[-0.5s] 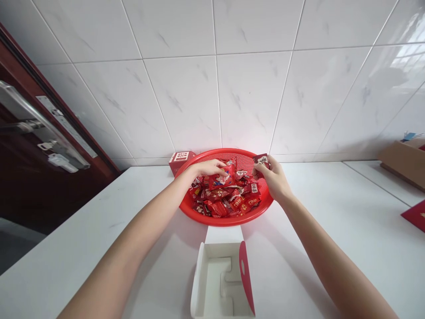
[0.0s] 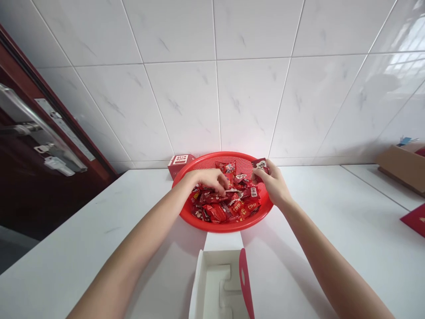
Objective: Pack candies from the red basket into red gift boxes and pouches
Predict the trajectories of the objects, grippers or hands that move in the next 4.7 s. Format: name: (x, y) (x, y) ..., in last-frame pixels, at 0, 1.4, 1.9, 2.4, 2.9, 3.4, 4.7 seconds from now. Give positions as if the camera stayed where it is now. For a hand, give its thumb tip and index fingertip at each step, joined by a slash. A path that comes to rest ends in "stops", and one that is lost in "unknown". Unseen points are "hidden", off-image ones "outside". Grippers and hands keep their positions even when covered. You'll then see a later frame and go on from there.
bunch of red wrapped candies: (260, 165) (248, 172) (250, 169) stops
left hand: (224, 195)/(228, 193) (237, 175)/(230, 179) (233, 187)/(223, 192) (233, 205)/(237, 202) (229, 198)/(239, 195) (235, 216)/(235, 210) (215, 223)/(230, 214)
right hand: (254, 170)/(259, 172) (241, 171)/(244, 177) (243, 167)/(246, 174) (244, 167)/(245, 172) (245, 167)/(248, 174) (246, 166)/(249, 174) (241, 171)/(246, 170)

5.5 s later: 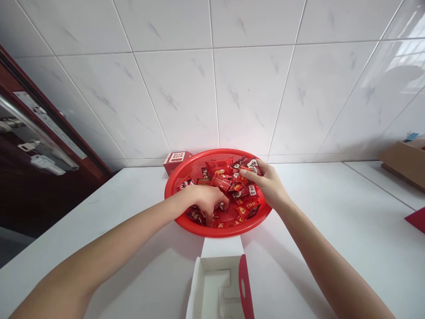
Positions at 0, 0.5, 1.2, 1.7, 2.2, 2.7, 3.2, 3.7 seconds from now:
left hand: (210, 226)/(224, 214) (214, 190)/(213, 189) (205, 228)/(207, 214) (223, 192)/(224, 194) (207, 220)/(212, 215) (228, 194)/(222, 198) (225, 201)/(225, 197) (232, 185)/(234, 179)

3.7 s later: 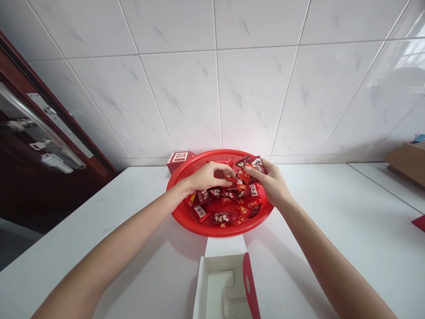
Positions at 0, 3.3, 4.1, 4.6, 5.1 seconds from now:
red gift box with rounded flaps: (226, 287) (230, 316) (230, 316) (231, 312) (231, 302)
bunch of red wrapped candies: (255, 165) (229, 308) (230, 309) (224, 314) (224, 314)
left hand: (234, 185)/(236, 179) outside outside outside unknown
right hand: (244, 165)/(246, 166) (231, 262)/(235, 278) (260, 299)/outside (249, 295)/(254, 290) (265, 290)/(277, 284)

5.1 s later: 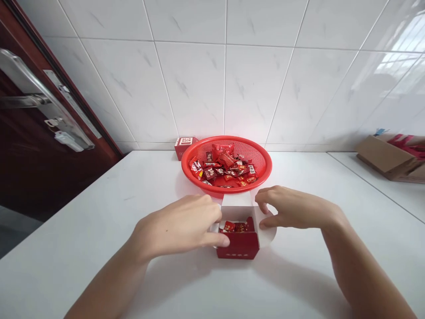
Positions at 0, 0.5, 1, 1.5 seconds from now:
red gift box with rounded flaps: (238, 233) (231, 242) (227, 249) (226, 248)
right hand: (262, 222)/(270, 218) (253, 245)/(259, 228) (253, 250)/(263, 247) (253, 249)/(256, 240)

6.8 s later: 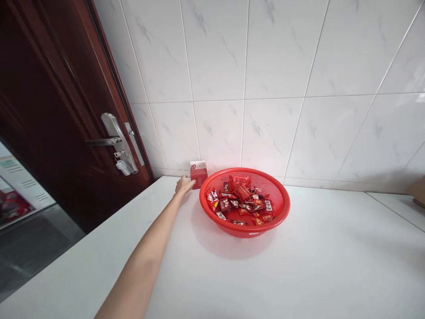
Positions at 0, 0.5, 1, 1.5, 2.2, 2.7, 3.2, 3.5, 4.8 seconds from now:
red gift box with rounded flaps: (199, 175) (196, 176) (194, 189) (185, 256) (198, 293) (266, 282) (268, 283) (261, 295) (251, 277)
left hand: (194, 180)/(189, 175) (199, 175)/(198, 173) (185, 177)/(187, 181) (196, 226)/(188, 239) (192, 264)/(199, 252) (242, 254)/(257, 246) (244, 270)/(260, 260) (226, 282)/(245, 254) unknown

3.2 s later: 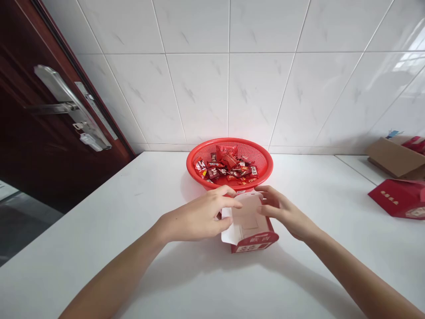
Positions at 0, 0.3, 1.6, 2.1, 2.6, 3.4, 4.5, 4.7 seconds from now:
red gift box with rounded flaps: (250, 225) (244, 234) (236, 223) stops
left hand: (230, 219)/(244, 211) (214, 230)/(231, 210) unknown
right hand: (257, 208)/(251, 192) (273, 222)/(257, 204) unknown

